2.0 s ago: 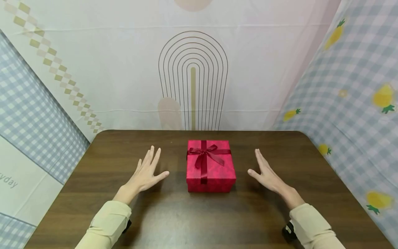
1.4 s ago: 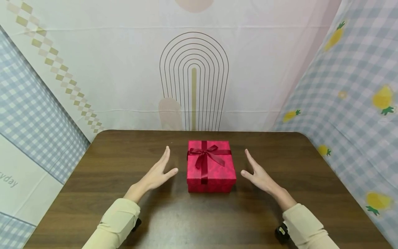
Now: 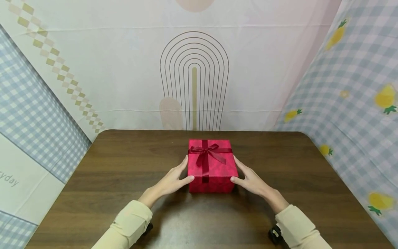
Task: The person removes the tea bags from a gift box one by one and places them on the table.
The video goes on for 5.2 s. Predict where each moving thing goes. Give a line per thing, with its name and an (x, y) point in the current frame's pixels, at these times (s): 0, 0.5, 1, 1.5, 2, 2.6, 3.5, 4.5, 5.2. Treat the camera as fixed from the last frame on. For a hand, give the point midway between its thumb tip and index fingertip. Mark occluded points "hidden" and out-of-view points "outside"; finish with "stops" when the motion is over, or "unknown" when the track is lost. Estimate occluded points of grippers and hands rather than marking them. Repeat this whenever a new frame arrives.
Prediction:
red gift box lid with ribbon bow: (212, 160) (212, 156) (191, 146) (143, 149) (134, 163) (143, 169) (145, 173) stops
right hand: (232, 165) (233, 162) (213, 153) (167, 156) (157, 170) (163, 177) (161, 173) (209, 164) (205, 161)

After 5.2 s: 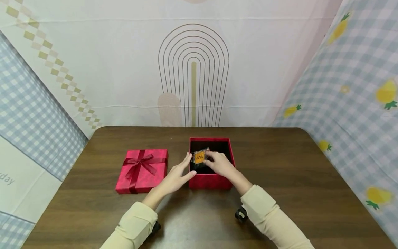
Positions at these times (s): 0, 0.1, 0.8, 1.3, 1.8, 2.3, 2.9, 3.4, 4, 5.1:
tea bag with orange label: (200, 158) (199, 158) (204, 151) (218, 146) (221, 145) (237, 143) (250, 151) (246, 157) stops
right hand: (205, 157) (205, 156) (211, 151) (227, 148) (230, 147) (247, 146) (259, 152) (253, 157) (250, 150) (210, 146)

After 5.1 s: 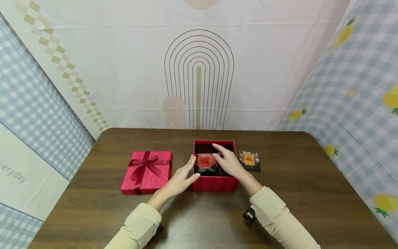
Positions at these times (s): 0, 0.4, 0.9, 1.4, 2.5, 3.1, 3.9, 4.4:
red and black tea bag: (206, 163) (205, 163) (205, 163) (203, 159) (214, 149) (216, 147) (228, 149) (242, 148)
right hand: (214, 148) (213, 157) (210, 162) (207, 160) (222, 150) (224, 148) (238, 149) (252, 149)

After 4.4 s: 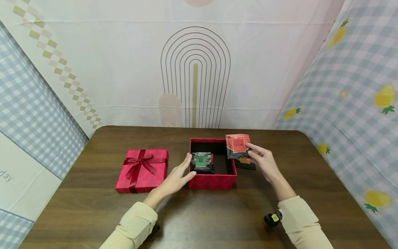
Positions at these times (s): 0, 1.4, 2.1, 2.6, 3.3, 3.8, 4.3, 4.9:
red and black tea bag: (238, 147) (268, 157) (268, 160) stops
right hand: (248, 147) (275, 158) (277, 161) (275, 156) (239, 148) (210, 151) (209, 161) (202, 160)

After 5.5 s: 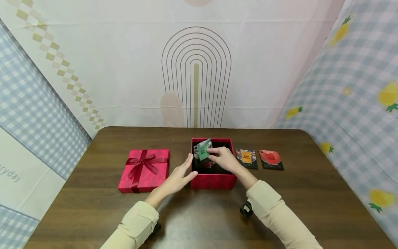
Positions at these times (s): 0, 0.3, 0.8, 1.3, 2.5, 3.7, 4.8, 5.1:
tea bag with green label: (203, 151) (213, 148) (217, 147) (219, 147) (227, 148) (248, 149) (287, 155) (295, 157)
right hand: (208, 153) (218, 151) (224, 149) (226, 150) (235, 151) (255, 152) (293, 156) (303, 158)

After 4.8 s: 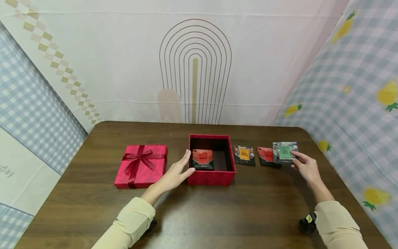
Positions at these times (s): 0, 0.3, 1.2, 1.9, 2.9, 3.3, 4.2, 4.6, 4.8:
tea bag with green label: (285, 153) (293, 155) (293, 159) stops
right hand: (291, 154) (301, 156) (300, 162) (281, 155) (262, 153) (257, 151) (230, 147) (218, 148) (216, 150)

